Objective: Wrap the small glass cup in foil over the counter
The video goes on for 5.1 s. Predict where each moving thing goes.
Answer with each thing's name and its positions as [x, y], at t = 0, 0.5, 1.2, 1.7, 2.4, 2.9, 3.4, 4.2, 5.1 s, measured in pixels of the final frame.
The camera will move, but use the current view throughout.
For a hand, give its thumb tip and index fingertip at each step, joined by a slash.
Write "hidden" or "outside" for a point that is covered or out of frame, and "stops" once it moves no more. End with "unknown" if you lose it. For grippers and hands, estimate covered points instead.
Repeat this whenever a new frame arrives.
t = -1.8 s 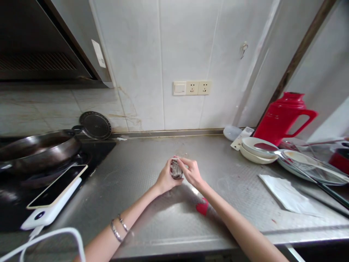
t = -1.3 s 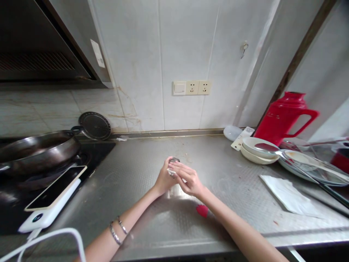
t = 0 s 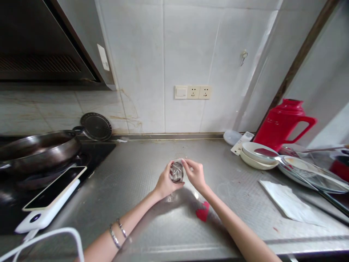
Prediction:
small clear glass cup: [176, 172] [176, 174] [175, 171] [174, 172] [173, 170] [169, 168] [173, 169] [171, 165] [173, 169]
small silvery-white piece of foil: [180, 160] [175, 166] [178, 162] [176, 165] [174, 161] [174, 159] [174, 157] [169, 171] [175, 161]
left hand: [184, 184]/[175, 162] [184, 184]/[177, 164] [185, 180]/[176, 164] [184, 177]/[176, 167] [182, 177]/[174, 164] [177, 171]/[172, 161] [180, 178]/[172, 162] stops
right hand: [183, 162]/[179, 164] [180, 173]/[173, 168] [182, 163]/[177, 165] [181, 169]/[175, 169] [176, 162]/[172, 162] [171, 171]/[165, 170] [173, 156]/[172, 163] [174, 175]/[167, 173] [177, 167]/[171, 165]

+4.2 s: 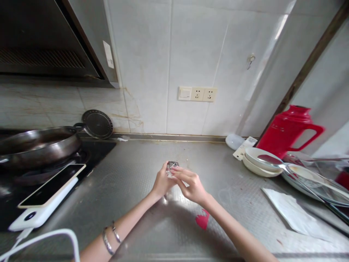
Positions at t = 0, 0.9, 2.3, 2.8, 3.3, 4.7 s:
small silvery-white piece of foil: [171, 175] [177, 164] [171, 175] [173, 160] [177, 160] [179, 165]
left hand: [180, 178]/[174, 165] [182, 180]/[177, 168] [178, 175]/[173, 167] [180, 174]/[176, 168] [178, 184]/[173, 158] [183, 183]/[177, 169]
right hand: [176, 179]/[168, 177] [179, 170]/[173, 168] [178, 180]/[170, 176] [180, 180]/[174, 161] [174, 181]/[176, 159] [182, 170]/[177, 168]

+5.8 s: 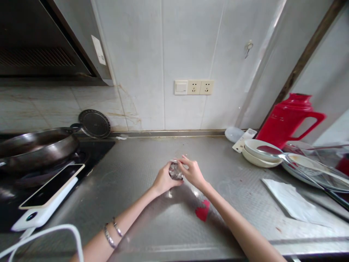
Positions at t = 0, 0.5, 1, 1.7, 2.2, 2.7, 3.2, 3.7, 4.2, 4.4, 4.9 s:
small clear glass cup: [176, 171] [174, 172] [174, 167] [171, 165] [173, 166] [168, 163] [173, 170] [171, 164] [173, 166] [173, 165] [170, 164]
small silvery-white piece of foil: [174, 161] [171, 165] [176, 157] [169, 166] [176, 157] [171, 167] [170, 163] [167, 169] [178, 155] [179, 155] [172, 155]
left hand: [183, 183]/[177, 164] [182, 181]/[178, 163] [182, 177]/[176, 163] [178, 172]/[175, 163] [181, 173]/[177, 166] [177, 168]/[172, 163] [181, 177]/[176, 169] [176, 174]/[172, 167] [180, 173]/[175, 164] [180, 172]/[175, 163] [176, 165]/[174, 162]
right hand: [179, 162]/[173, 161] [177, 168]/[171, 166] [183, 163]/[177, 158] [175, 173]/[168, 167] [182, 161]/[177, 157] [178, 170]/[170, 167] [177, 168]/[169, 163] [175, 174]/[165, 171] [183, 160]/[178, 157] [183, 157]/[178, 156] [172, 177]/[172, 155]

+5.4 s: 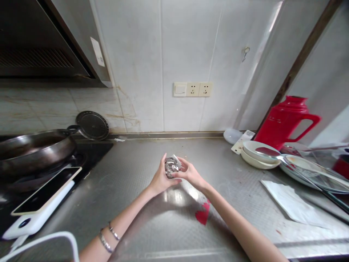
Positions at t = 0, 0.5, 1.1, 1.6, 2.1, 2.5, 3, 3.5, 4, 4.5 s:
small clear glass cup: [172, 167] [174, 172] [176, 175] [171, 167] [172, 171] [168, 167] [171, 175] [174, 172] [171, 170] [169, 166]
small silvery-white piece of foil: [176, 158] [179, 159] [173, 164] [167, 175] [172, 163] [174, 165] [168, 169] [177, 159] [168, 169] [172, 168]
left hand: [180, 181]/[166, 154] [183, 183]/[174, 163] [186, 184]/[176, 166] [181, 178]/[171, 165] [182, 176]/[172, 166] [178, 170]/[170, 166] [181, 180]/[174, 168] [183, 179]/[175, 167] [180, 177]/[174, 168] [178, 172]/[171, 166]
right hand: [172, 176]/[172, 157] [179, 161]/[177, 163] [179, 166]/[172, 166] [173, 179]/[164, 174] [178, 167]/[172, 164] [178, 169]/[172, 164] [176, 175]/[167, 169] [184, 166]/[176, 162] [178, 175]/[168, 168] [180, 172]/[172, 167]

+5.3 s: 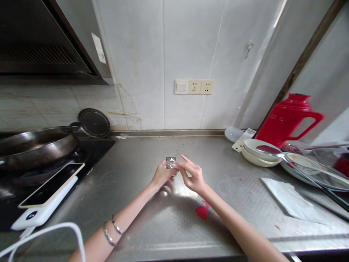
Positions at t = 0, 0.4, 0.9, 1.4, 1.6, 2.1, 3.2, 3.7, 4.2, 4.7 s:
small clear glass cup: [171, 164] [172, 165] [173, 167] [173, 166] [174, 164] [173, 165] [172, 168] [173, 167] [175, 168] [176, 172]
small silvery-white piece of foil: [174, 164] [169, 168] [174, 158] [171, 157] [175, 154] hidden [172, 159] [176, 156] [178, 154] [171, 162]
left hand: [179, 169]/[174, 164] [181, 174]/[177, 166] [181, 169]/[177, 167] [180, 167]/[179, 167] [178, 176]/[177, 158] [180, 179]/[173, 154] [183, 175]/[175, 159] [183, 176]/[174, 159] [183, 179]/[175, 159] [183, 182]/[179, 166]
right hand: [181, 168]/[174, 164] [176, 173]/[167, 167] [183, 164]/[174, 158] [173, 180]/[171, 158] [174, 175]/[175, 155] [176, 165]/[173, 157] [179, 165]/[172, 160] [181, 161]/[175, 157] [183, 154]/[177, 153] [177, 166]/[168, 164]

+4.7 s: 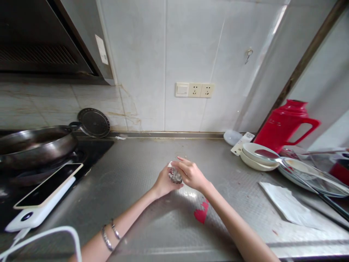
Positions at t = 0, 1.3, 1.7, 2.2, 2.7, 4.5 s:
small clear glass cup: [175, 175] [172, 174] [173, 170] [173, 173] [171, 173] [169, 168]
small silvery-white piece of foil: [171, 164] [170, 166] [168, 178] [175, 165] [173, 168] [168, 175]
left hand: [183, 185]/[178, 169] [182, 182]/[176, 168] [181, 182]/[175, 168] [183, 181]/[176, 170] [183, 178]/[175, 168] [179, 178]/[171, 163]
right hand: [177, 169]/[168, 167] [179, 173]/[171, 169] [178, 186]/[168, 178] [182, 173]/[175, 167] [178, 182]/[172, 170] [179, 180]/[168, 172]

